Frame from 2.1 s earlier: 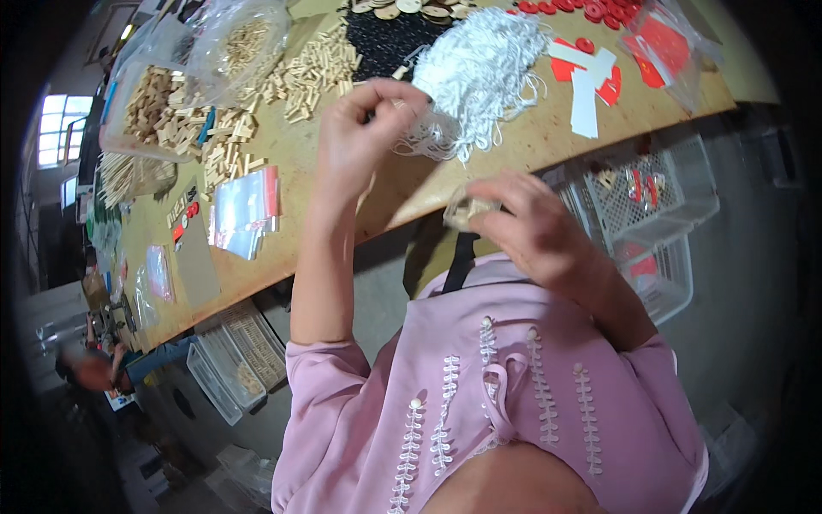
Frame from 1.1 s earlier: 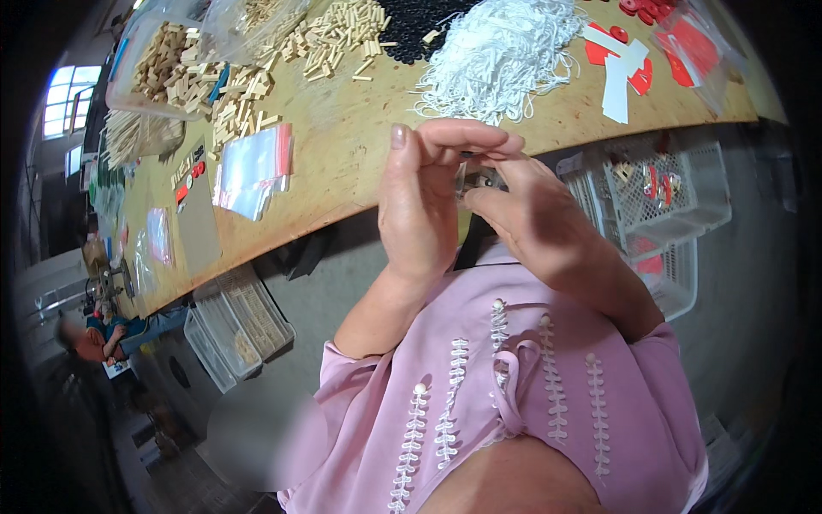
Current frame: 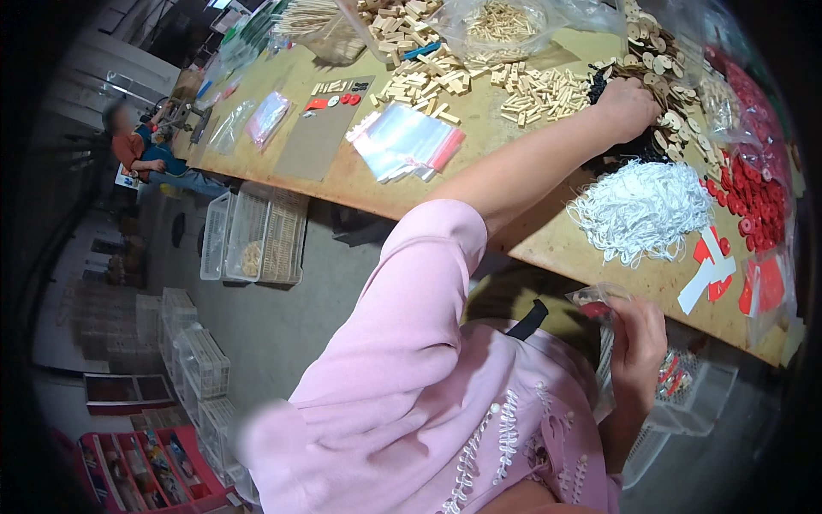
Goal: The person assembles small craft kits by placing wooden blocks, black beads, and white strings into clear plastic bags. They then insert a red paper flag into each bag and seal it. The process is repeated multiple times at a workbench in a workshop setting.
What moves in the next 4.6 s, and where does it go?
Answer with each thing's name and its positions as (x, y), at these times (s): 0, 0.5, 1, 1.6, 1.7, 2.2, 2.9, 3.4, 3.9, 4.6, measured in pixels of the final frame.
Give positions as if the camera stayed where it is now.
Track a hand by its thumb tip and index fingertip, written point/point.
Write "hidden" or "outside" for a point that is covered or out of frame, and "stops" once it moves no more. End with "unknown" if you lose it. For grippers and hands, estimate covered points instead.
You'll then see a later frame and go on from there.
clear zip bag with red flag: (595, 303) (627, 294) (646, 304) (660, 303) (663, 301) (715, 270) (706, 263) (702, 266) (700, 266) (696, 263)
round wooden discs: hidden (653, 290) (649, 304) (682, 287) (688, 284) (714, 269) (704, 260) (700, 261) stops
small wooden pieces: hidden hidden hidden hidden (720, 163) (736, 171) (688, 128) (694, 142) hidden hidden
left hand: (649, 119)/(648, 116) (647, 285)/(651, 271) (692, 157)/(703, 157) (691, 125)/(707, 129) (699, 143)/(718, 154) (731, 179)/(738, 170) (689, 138)/(695, 133) (692, 143)/(691, 137) (688, 157)/(687, 149) (695, 153)/(698, 151)
right hand: (619, 316)/(618, 304) (623, 313)/(630, 301) (637, 326)/(646, 315) (657, 320)/(664, 310) (659, 318)/(666, 308) (712, 294)/(720, 283) (695, 285)/(705, 272) (690, 288)/(705, 275) (688, 289)/(703, 276) (687, 288)/(696, 275)

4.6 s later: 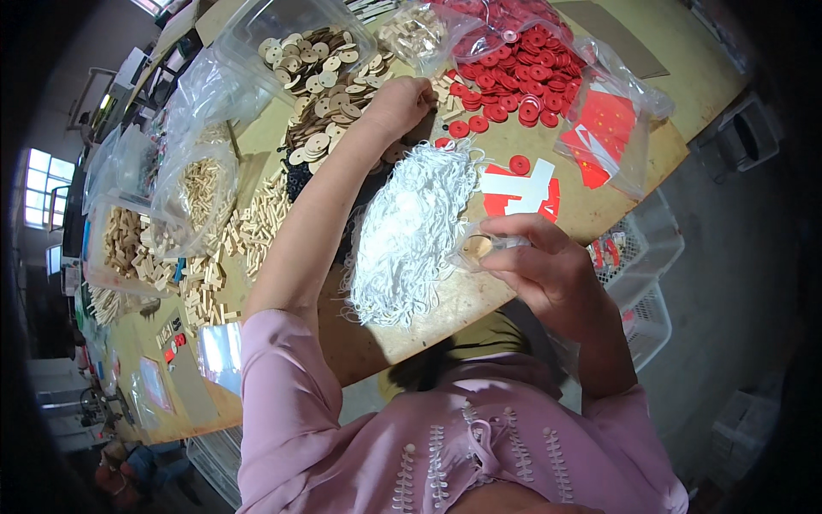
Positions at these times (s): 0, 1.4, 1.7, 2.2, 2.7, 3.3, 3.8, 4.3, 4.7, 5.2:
clear zip bag with red flag: (483, 247) (468, 250) (470, 241) (491, 251) (496, 249) (451, 310) (461, 327) (457, 330) (448, 338) (386, 379)
red plastic discs: hidden hidden hidden hidden (472, 115) (445, 305) (462, 318) (462, 324) (451, 332) (391, 372)
white string: hidden hidden hidden hidden hidden hidden hidden (389, 271) (355, 263) (397, 376)
left hand: (426, 104)/(427, 97) (491, 180)/(523, 186) (459, 133)/(505, 139) (462, 127)/(458, 105) (476, 127)/(467, 112) (452, 317)/(447, 294) (305, 290)/(308, 290) (401, 270)/(383, 265) (329, 276)/(327, 268) (368, 384)/(359, 379)
right hand: (498, 272)/(490, 264) (466, 274)/(464, 266) (476, 268)/(467, 261) (498, 281)/(494, 270) (504, 274)/(497, 265) (461, 342)/(449, 327) (487, 335)/(472, 331) (480, 338)/(472, 334) (468, 346)/(458, 344) (407, 386)/(388, 385)

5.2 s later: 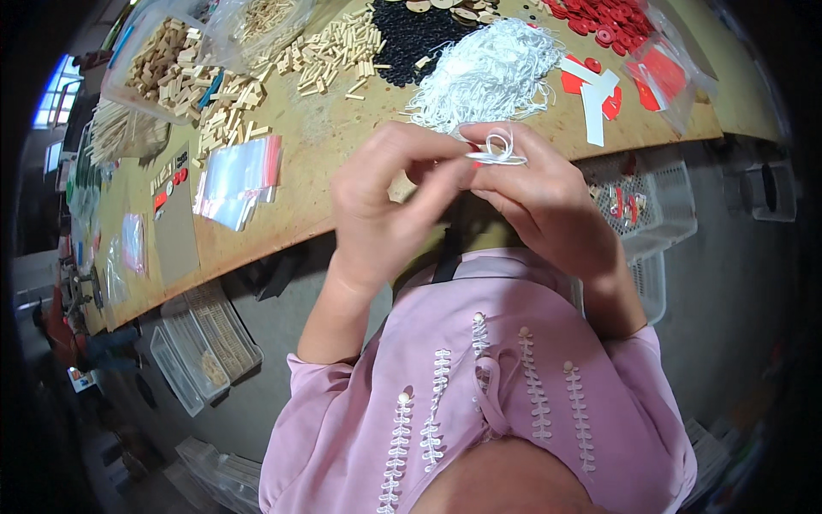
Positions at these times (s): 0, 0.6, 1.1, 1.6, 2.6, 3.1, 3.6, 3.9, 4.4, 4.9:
clear zip bag with red flag: (465, 173) (453, 199) (448, 180) (462, 203) (483, 206) (462, 222) (473, 220) (557, 206) hidden hidden
red plastic discs: (475, 164) (448, 193) hidden hidden hidden hidden hidden hidden hidden hidden
white string: (496, 152) (463, 191) hidden hidden hidden hidden hidden hidden hidden hidden
left hand: (453, 163)/(451, 147) (459, 236)/(442, 195) (440, 206)/(438, 180) (464, 189)/(456, 184) (458, 193)/(445, 197) (450, 195)/(441, 193) (417, 209)/(413, 210) (426, 214)/(428, 201) (302, 168)/(301, 175) (235, 187)/(239, 189)
right hand: (485, 190)/(468, 178) (469, 222)/(459, 217) (474, 188)/(466, 184) (482, 181)/(474, 182) (506, 177)/(499, 161) (479, 185)/(469, 184) (499, 184)/(493, 182) (593, 193)/(587, 185) (589, 177)/(584, 169) (493, 206)/(480, 202)

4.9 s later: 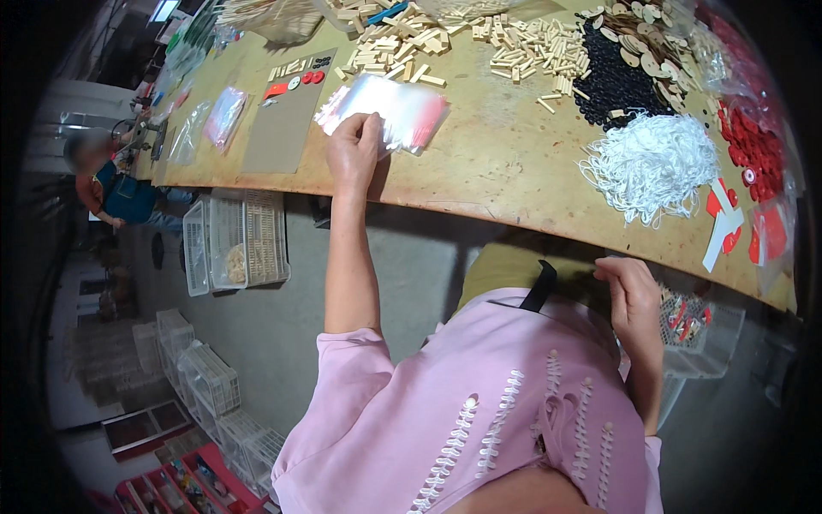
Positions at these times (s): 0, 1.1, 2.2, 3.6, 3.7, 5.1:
clear zip bag: (396, 113) (585, 239) (542, 267) (568, 248) (569, 248) (602, 244)
few wooden blocks and dowels: hidden hidden (403, 69) (473, 34) (470, 37) (582, 249)
left hand: (373, 117)/(374, 122) (547, 253)/(547, 249) (408, 81)/(400, 63) (481, 41)/(475, 33) (476, 45)/(471, 37) (561, 94)/(560, 87)
right hand: (611, 272)/(604, 263) (557, 251)/(559, 263) (563, 286)/(557, 280) (573, 278)/(567, 268) (577, 276)/(570, 267) (590, 271)/(594, 263)

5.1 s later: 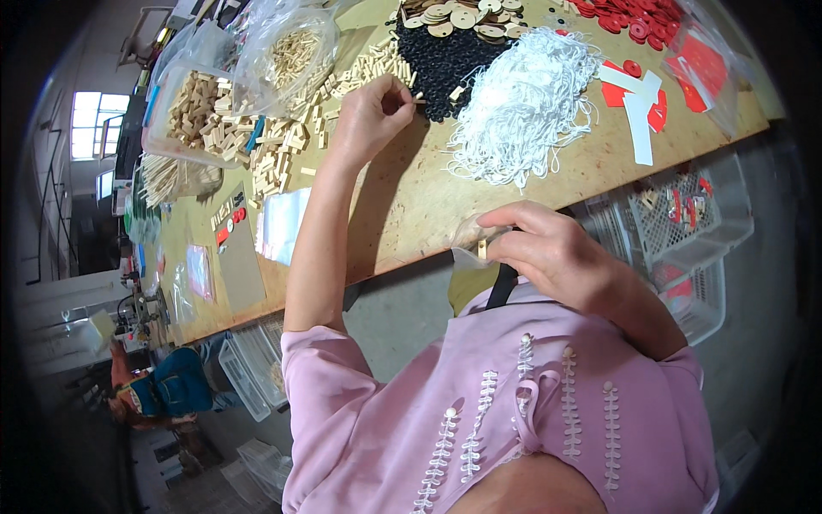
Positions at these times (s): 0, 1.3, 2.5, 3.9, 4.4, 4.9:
clear zip bag: (477, 244) (481, 232) (496, 228) (494, 250) (509, 250) (533, 220)
few wooden blocks and dowels: (482, 248) (488, 245) (501, 234) (498, 261) (512, 258) (533, 232)
small wooden block: (456, 93) (456, 93) (455, 85) (335, 148) stops
left hand: (409, 111)/(405, 105) (409, 115)/(393, 111) (441, 93)/(439, 94) (335, 158)/(326, 150) (450, 93)/(429, 70) (451, 76)/(441, 58)
right hand: (503, 262)/(500, 254) (506, 242)/(498, 234) (521, 238)/(514, 232) (521, 250)/(514, 247) (538, 251)/(532, 246) (555, 195)/(551, 194)

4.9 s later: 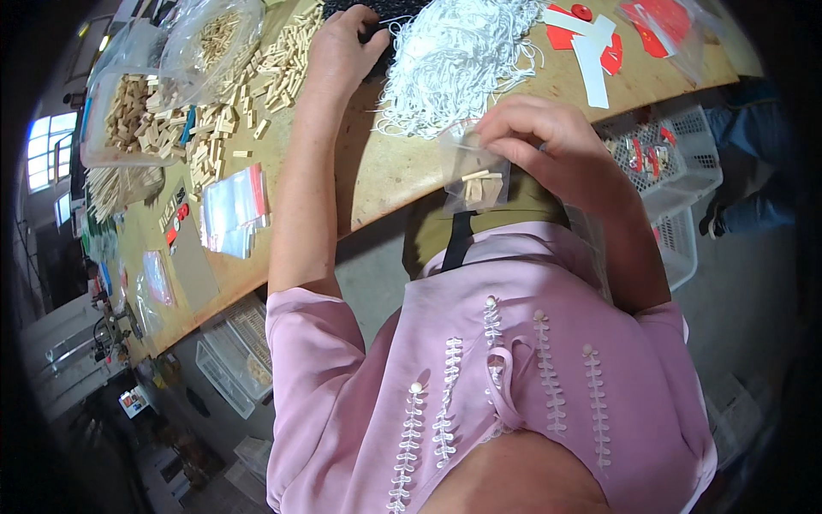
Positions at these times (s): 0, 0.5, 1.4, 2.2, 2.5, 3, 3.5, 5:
clear zip bag: (477, 173) (466, 181) stops
few wooden blocks and dowels: (478, 186) (469, 196) stops
left hand: (382, 34)/(369, 17) (383, 18)/(384, 19) (328, 16)/(373, 5) (350, 19)/(373, 7) (351, 18)/(374, 7) (351, 19)/(373, 7) (352, 19)/(374, 7) (351, 11)/(369, 4)
right hand: (499, 144)/(494, 143) (493, 159)/(487, 154) (491, 165)/(486, 159) unknown

